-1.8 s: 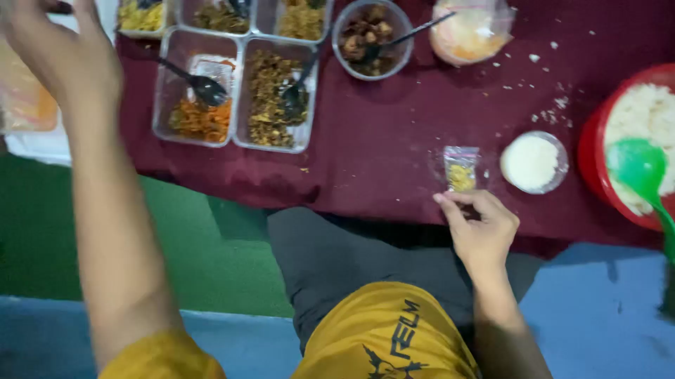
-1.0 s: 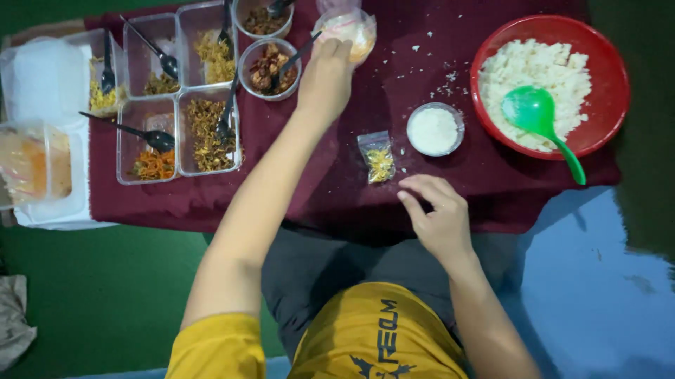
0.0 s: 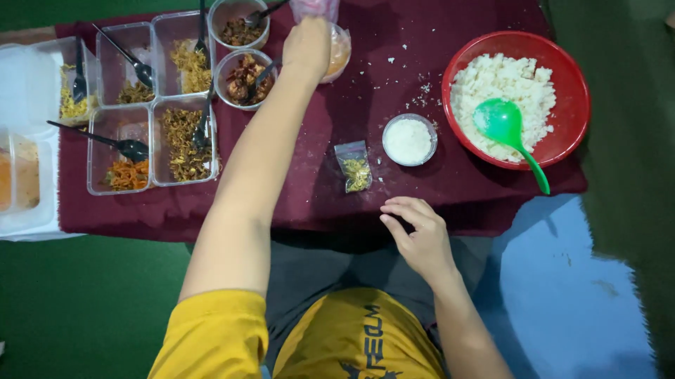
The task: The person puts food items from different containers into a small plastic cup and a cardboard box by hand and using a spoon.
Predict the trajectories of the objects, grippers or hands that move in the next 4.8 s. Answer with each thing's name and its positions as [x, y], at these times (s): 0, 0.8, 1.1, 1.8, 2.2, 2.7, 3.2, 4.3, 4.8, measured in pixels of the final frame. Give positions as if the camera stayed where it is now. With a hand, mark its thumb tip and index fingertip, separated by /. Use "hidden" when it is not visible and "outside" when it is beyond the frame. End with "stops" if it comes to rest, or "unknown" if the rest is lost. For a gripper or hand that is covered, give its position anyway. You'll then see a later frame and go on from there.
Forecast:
small clear zip bag for brown food: hidden hidden hidden [332, 175] [389, 149] [387, 172] [332, 220] [311, 241] [294, 232]
spare empty clear zip bag: hidden hidden hidden [337, 180] [338, 166] [321, 40] [325, 44] stops
left hand: [316, 36]/[322, 39] [317, 54]/[325, 46] unknown
right hand: [384, 216]/[382, 211] [378, 213]/[375, 209] [374, 212]/[370, 207] [346, 171]/[352, 156] [408, 159]/[415, 164] [406, 183]/[413, 179] [349, 213]/[361, 199] [318, 235]/[316, 233] [320, 249]/[314, 239]

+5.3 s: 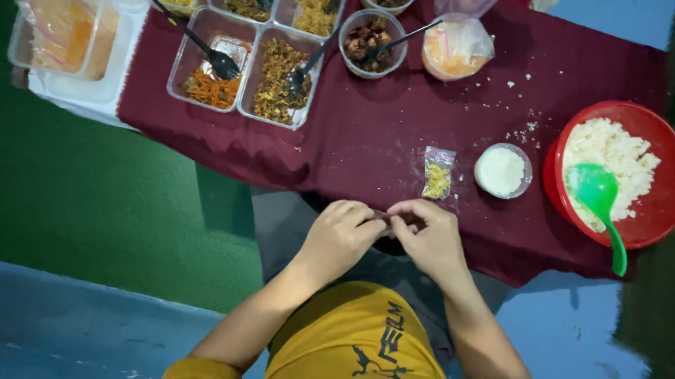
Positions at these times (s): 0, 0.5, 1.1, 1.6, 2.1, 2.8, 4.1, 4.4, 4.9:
small clear zip bag for brown food: [384, 221] [329, 191] [291, 149] [294, 154] [332, 166] [393, 221] [380, 148] [379, 147] [371, 135]
round plastic tub of brown shredded food: [388, 3] [388, 3] outside outside [387, 156] stops
black plastic spork: outside outside outside outside [418, 152] [429, 150] [426, 154] [428, 156] [448, 155]
left hand: [382, 225]/[382, 226] [323, 206]/[321, 203] [284, 169]/[282, 164] [287, 171]/[285, 166] [324, 177]/[321, 174] [394, 229]/[393, 227] [366, 159]/[368, 153] [367, 157]/[368, 150] [367, 144]/[364, 139]
right hand: [394, 219]/[391, 208] [370, 134]/[367, 122] [412, 18]/[414, 20] [420, 4]/[417, 2] [415, 182]/[406, 176] [398, 229]/[407, 214] [454, 144]/[438, 151] [459, 151]/[440, 151] [488, 152]/[468, 151]

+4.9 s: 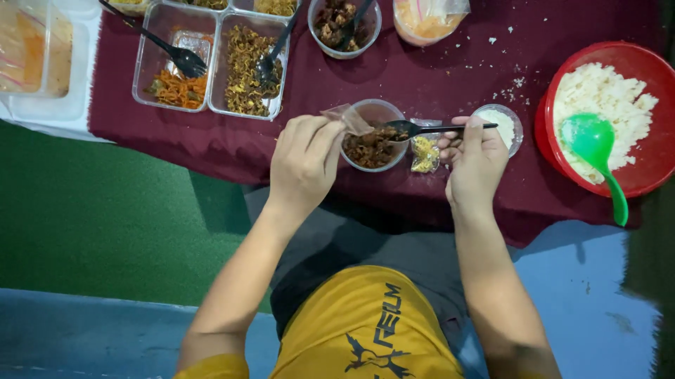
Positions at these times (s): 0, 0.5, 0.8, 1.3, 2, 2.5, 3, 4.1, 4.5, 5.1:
small clear zip bag for brown food: [349, 120] [375, 136] [377, 142] [372, 140] [379, 145] [386, 140] [372, 138] [360, 139] [357, 134] [364, 139]
black plastic spork: [435, 128] [441, 118] [417, 108] [405, 106] [395, 130] [406, 120] [416, 114] [405, 130] [423, 129] [419, 131]
left hand: [346, 130]/[343, 125] [371, 132]/[373, 127] [374, 142]/[369, 135] [373, 146]/[360, 135] [374, 141]/[370, 132] [381, 134]/[383, 128] [362, 128]/[365, 125] [348, 137]/[357, 131] [353, 133]/[356, 129] [361, 137]/[354, 137]
right hand: [476, 120]/[455, 122] [488, 93]/[463, 104] [438, 79]/[426, 93] [420, 80]/[415, 91] [399, 129]/[395, 126] [399, 117]/[393, 118] [435, 112]/[421, 114] [431, 125]/[416, 124] [459, 124]/[443, 123] [439, 133]/[432, 127]

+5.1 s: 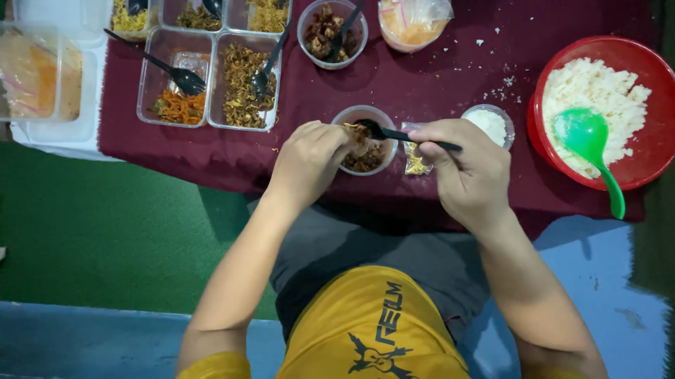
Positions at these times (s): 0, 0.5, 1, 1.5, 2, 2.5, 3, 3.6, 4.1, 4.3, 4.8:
small clear zip bag for brown food: [355, 145] [357, 147] [360, 145] [360, 148] [359, 147] [350, 140] [347, 147] [342, 150] [346, 149] [351, 153] [353, 149]
black plastic spork: [401, 136] [396, 145] [399, 140] [393, 141] [405, 139] [414, 133] [395, 134] [399, 134] [416, 139] [390, 152] [414, 134]
left hand: [353, 143]/[345, 144] [357, 146]/[353, 145] [355, 143]/[349, 142] [359, 144]/[353, 144] [356, 147]/[356, 143] [341, 134]/[339, 133] [335, 146]/[342, 137] [333, 153]/[339, 147] [336, 147]/[340, 149] [341, 148]/[340, 152] [342, 139]/[335, 141]
right hand: [421, 137]/[415, 131] [406, 151]/[400, 146] [408, 144]/[402, 141] [406, 140]/[398, 139] [420, 131]/[407, 134] [430, 125]/[419, 126] [415, 126]/[403, 128] [426, 124]/[411, 124] [455, 130]/[436, 136] [406, 161]/[399, 152] [434, 130]/[423, 132]

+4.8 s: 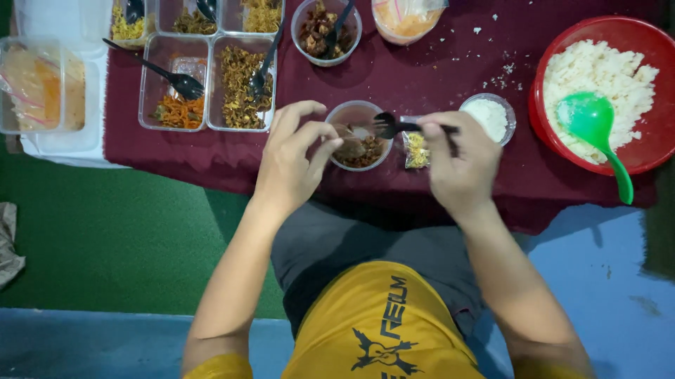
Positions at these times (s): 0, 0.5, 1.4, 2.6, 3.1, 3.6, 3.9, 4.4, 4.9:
small clear zip bag for brown food: [349, 144] [370, 175] [405, 224] [404, 226] [429, 204] [430, 188] [412, 156] [413, 174] [385, 177]
round plastic tub of brown shredded food: [359, 137] [359, 137] [359, 137] [359, 137] [359, 137] [347, 101] outside outside outside
black plastic spork: [409, 126] [392, 135] [392, 135] [392, 135] [392, 135] [376, 106] outside outside outside
left hand: [338, 135]/[330, 137] [368, 182]/[368, 182] [401, 223]/[404, 224] [400, 225]/[400, 225] [330, 128]/[320, 120] [313, 89]/[318, 95] outside/[288, 7] outside [384, 192]/[383, 160]
right hand: [429, 121]/[418, 124] [384, 194]/[407, 160] [408, 222]/[408, 223] [404, 227]/[406, 228] [433, 205]/[436, 203] [439, 184]/[437, 181] [427, 154]/[426, 149] [429, 173]/[424, 171] [395, 173]/[394, 169]

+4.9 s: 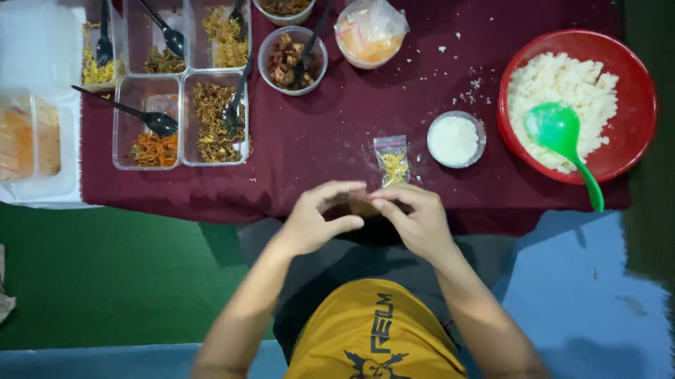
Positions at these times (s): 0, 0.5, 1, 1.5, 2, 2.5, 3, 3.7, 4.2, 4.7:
small zip bag of yellow food: [392, 162] [393, 162] [386, 166] [384, 183] [371, 188] [370, 167] [395, 127] [571, 172] outside outside
small clear zip bag for brown food: [364, 203] [347, 163] [357, 168] [363, 184] [356, 200] [353, 178] [377, 133] [554, 158] outside outside
small plastic cup of rice: [456, 140] [456, 140] [456, 140] [456, 140] [451, 132] [455, 140] [449, 140] [664, 301] outside outside
left hand: [365, 218]/[362, 185] [341, 164]/[342, 164] [373, 178]/[362, 168] [384, 192]/[379, 185] [366, 197]/[363, 192] [362, 161]/[360, 162] [388, 119]/[388, 124] [595, 163]/[572, 158] outside outside
right hand: [373, 199]/[372, 194] [387, 178]/[408, 150] [382, 184]/[409, 154] [455, 177]/[502, 168] [417, 160]/[493, 118] [425, 158]/[493, 121] [424, 158]/[485, 123] [599, 288]/outside outside outside

